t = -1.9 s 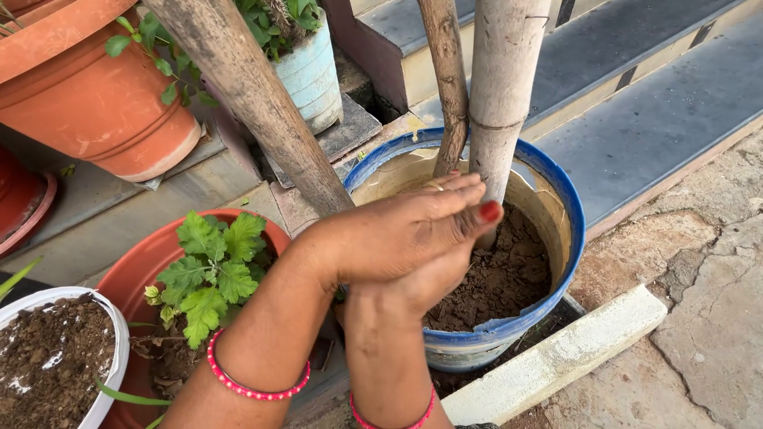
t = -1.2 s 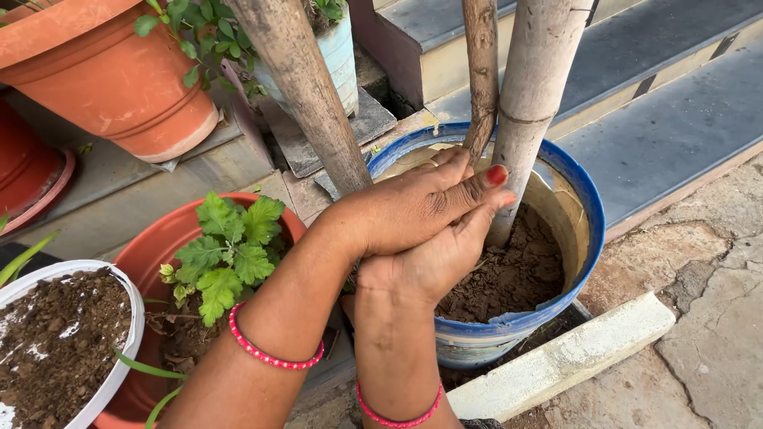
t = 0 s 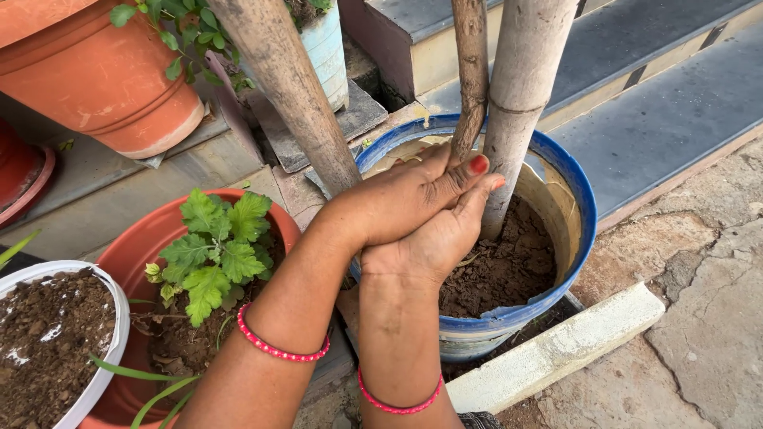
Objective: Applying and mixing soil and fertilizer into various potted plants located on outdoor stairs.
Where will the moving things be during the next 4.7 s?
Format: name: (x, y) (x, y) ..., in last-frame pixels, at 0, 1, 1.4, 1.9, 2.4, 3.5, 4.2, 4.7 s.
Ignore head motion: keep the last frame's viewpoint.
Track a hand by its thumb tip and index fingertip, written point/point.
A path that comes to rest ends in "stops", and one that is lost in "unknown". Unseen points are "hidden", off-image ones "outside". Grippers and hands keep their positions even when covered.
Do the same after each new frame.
left hand: (480, 171)/(474, 162) (469, 197)/(491, 172) (443, 184)/(478, 150) (484, 190)/(503, 158) (475, 186)/(484, 137) (76, 332)/(82, 283) outside outside/(18, 323)
right hand: (502, 184)/(458, 147) (520, 219)/(490, 171) (506, 198)/(475, 149) (519, 203)/(506, 146) (490, 202)/(475, 163) (86, 320)/(74, 288) (77, 283)/(96, 259) (33, 296)/(30, 304)

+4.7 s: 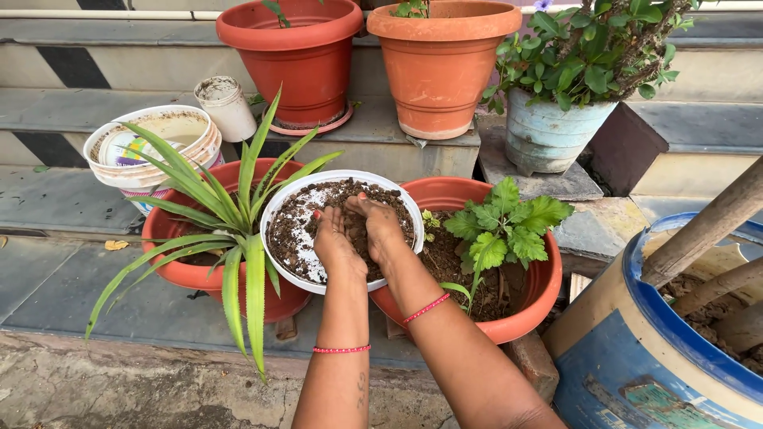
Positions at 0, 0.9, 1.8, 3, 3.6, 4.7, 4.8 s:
left hand: (319, 215)/(331, 207) outside outside outside outside/(755, 240) (344, 206)/(311, 195) (328, 213)/(289, 201)
right hand: (363, 194)/(351, 198) outside/(755, 277) outside/(758, 303) outside outside (379, 195)/(374, 186) (377, 203)/(379, 191)

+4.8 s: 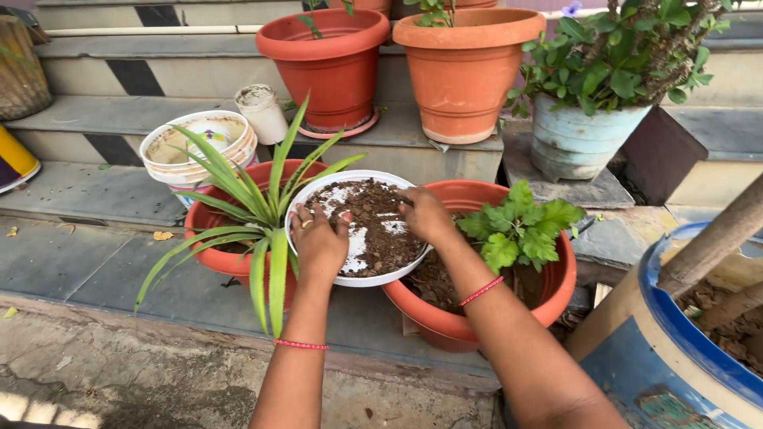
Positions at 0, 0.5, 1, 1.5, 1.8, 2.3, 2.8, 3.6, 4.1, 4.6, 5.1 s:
white round tray of soil: (360, 226) (360, 226) (377, 230) (377, 230) (387, 228) (392, 228) (389, 232) (378, 230) stops
left hand: (352, 213)/(317, 201) (332, 236)/(332, 207) (306, 231)/(290, 201) (304, 228)/(280, 193) (309, 228)/(255, 194) (314, 232)/(267, 193) (311, 236)/(279, 192) (309, 230)/(297, 193) (315, 233)/(312, 199) (313, 233)/(316, 206) (314, 232)/(319, 209)
right hand: (398, 206)/(401, 195) (384, 227)/(395, 191) (404, 193)/(391, 176) (391, 184)/(377, 176) (365, 190)/(348, 181) (350, 193)/(350, 188) (343, 219)/(328, 218) (354, 243)/(346, 234) (358, 195)/(353, 190) (395, 198)/(397, 197) (399, 187)/(386, 183)

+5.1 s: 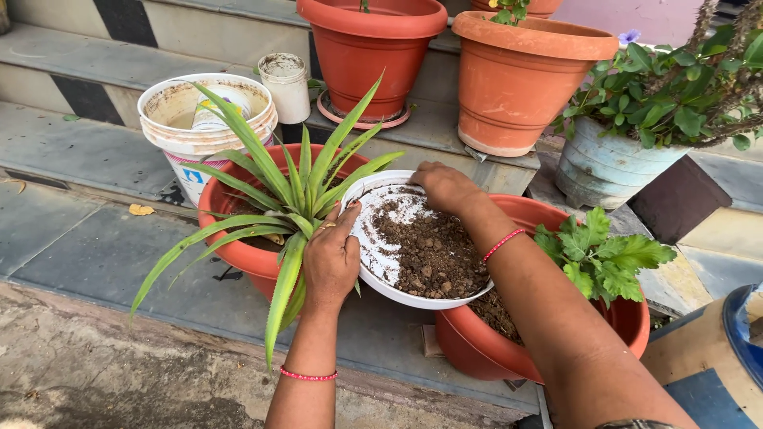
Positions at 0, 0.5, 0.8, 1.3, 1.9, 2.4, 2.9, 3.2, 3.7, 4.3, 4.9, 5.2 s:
left hand: (347, 233)/(357, 207) (347, 235)/(357, 208) (344, 233)/(355, 206) (345, 234)/(356, 208) (345, 236)/(359, 211) (347, 233)/(360, 210) (352, 235)/(363, 213) (395, 225)/(393, 191) (476, 220)/(482, 209) outside outside outside
right hand: (434, 193)/(418, 187) (431, 198)/(411, 189) (463, 210)/(460, 207) (458, 215)/(441, 207) (407, 211)/(396, 197) (423, 254)/(409, 236) (397, 281)/(386, 265) (408, 226)/(405, 229) (546, 229)/(508, 215) outside outside outside

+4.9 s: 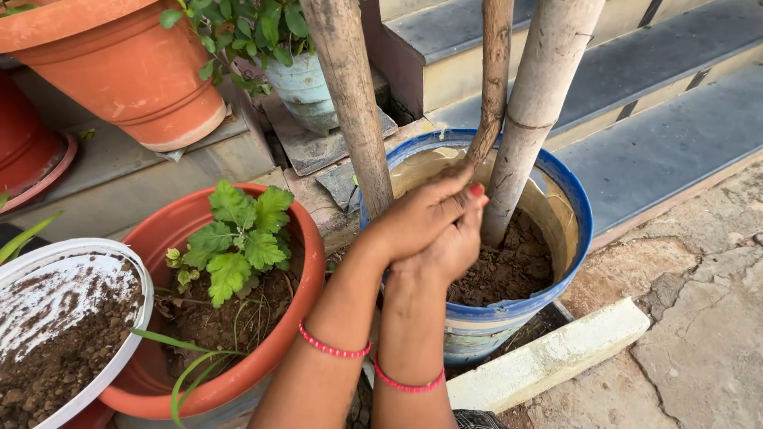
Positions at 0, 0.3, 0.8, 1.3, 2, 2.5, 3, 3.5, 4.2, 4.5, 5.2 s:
left hand: (473, 197)/(476, 168) (455, 181)/(458, 168) (475, 199)/(474, 175) (464, 198)/(470, 184) (460, 202)/(478, 185) (470, 196)/(484, 184) (459, 196)/(469, 177) (473, 197)/(468, 177) (464, 201)/(472, 179) (487, 216)/(507, 208) (457, 204)/(450, 192)
right hand: (477, 207)/(460, 175) (471, 193)/(448, 176) (471, 206)/(450, 180) (466, 200)/(445, 178) (482, 208)/(467, 171) (491, 204)/(472, 168) (475, 204)/(450, 182) (466, 198)/(448, 178) (488, 206)/(466, 175) (510, 227)/(505, 186) (471, 201)/(447, 179)

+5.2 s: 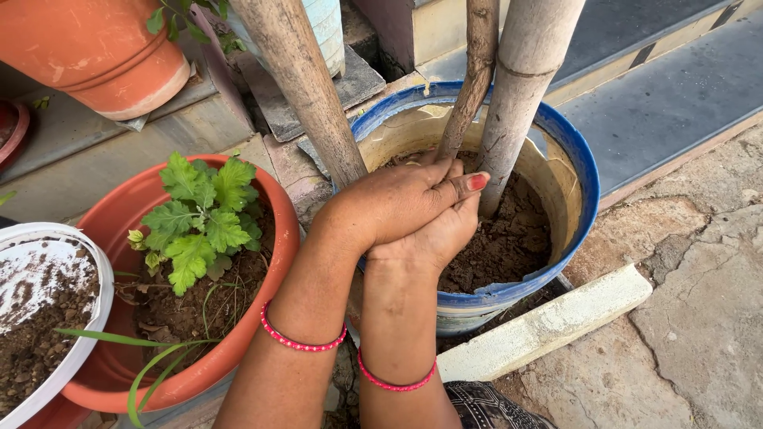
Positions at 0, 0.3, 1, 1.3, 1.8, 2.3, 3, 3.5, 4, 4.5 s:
left hand: (467, 183)/(457, 166) (492, 188)/(508, 161) (485, 183)/(513, 160) (495, 198)/(522, 178) (474, 183)/(497, 175) (416, 150)/(470, 128) (458, 232)/(465, 228) (476, 219)/(459, 160) (416, 235)/(413, 159) outside
right hand: (482, 176)/(453, 150) (530, 199)/(518, 152) (538, 205)/(535, 166) (526, 208)/(533, 167) (528, 200)/(509, 149) (509, 168)/(501, 145) (502, 194)/(481, 185) (494, 174)/(468, 142) (427, 242)/(437, 135) (56, 359)/outside

